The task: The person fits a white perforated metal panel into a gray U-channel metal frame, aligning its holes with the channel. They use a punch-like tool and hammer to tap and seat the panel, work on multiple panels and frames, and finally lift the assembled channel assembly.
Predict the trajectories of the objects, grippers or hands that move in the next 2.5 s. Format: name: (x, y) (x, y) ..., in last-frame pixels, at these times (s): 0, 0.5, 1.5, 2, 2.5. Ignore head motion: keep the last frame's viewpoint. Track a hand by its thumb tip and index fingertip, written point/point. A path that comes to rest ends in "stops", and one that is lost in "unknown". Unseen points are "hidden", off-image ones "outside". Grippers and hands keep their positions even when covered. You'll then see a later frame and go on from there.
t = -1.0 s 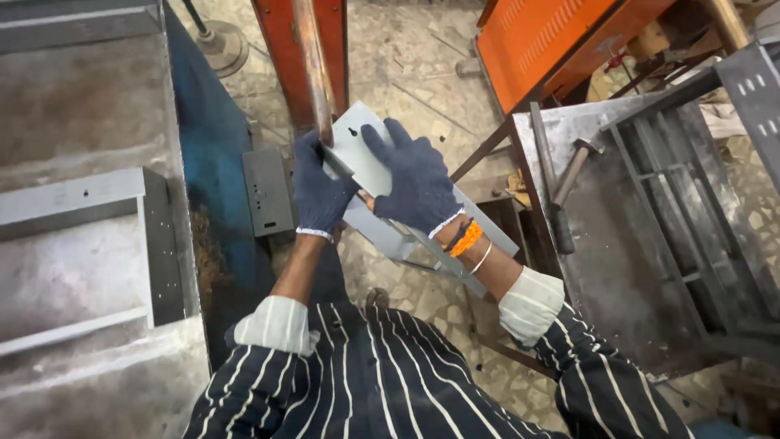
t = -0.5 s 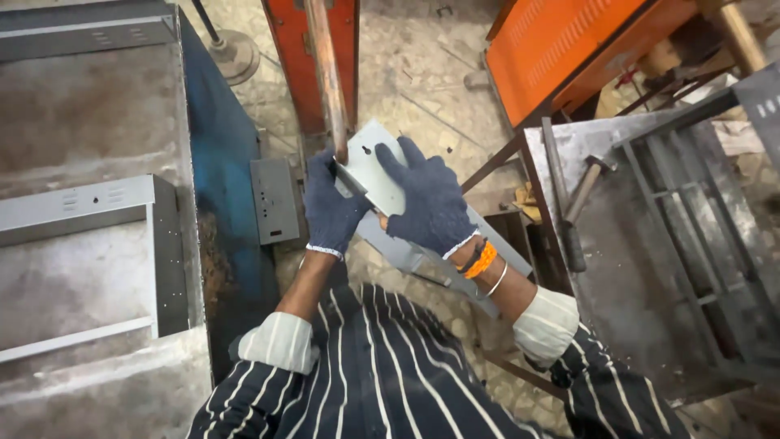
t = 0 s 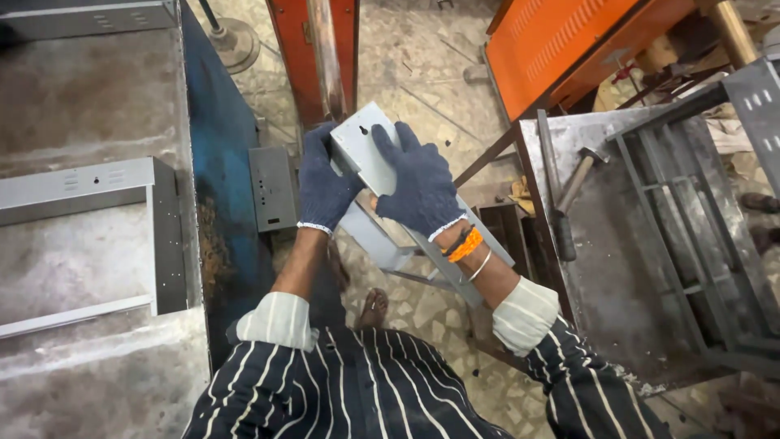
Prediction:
gray sheet-metal channel frame: (408, 213) (401, 213) (427, 258) (453, 240) (347, 231)
small flat gray metal strip: hidden hidden (317, 190) (330, 181) (442, 200)
left hand: (374, 171)/(333, 129) (369, 174)/(339, 130) (306, 198)/(314, 205) (316, 192)/(325, 202) (434, 213)/(426, 221)
right hand: (376, 207)/(376, 128) (376, 209)/(389, 128) (391, 277)/(416, 187) (552, 290)/(610, 189) (439, 244)/(444, 221)

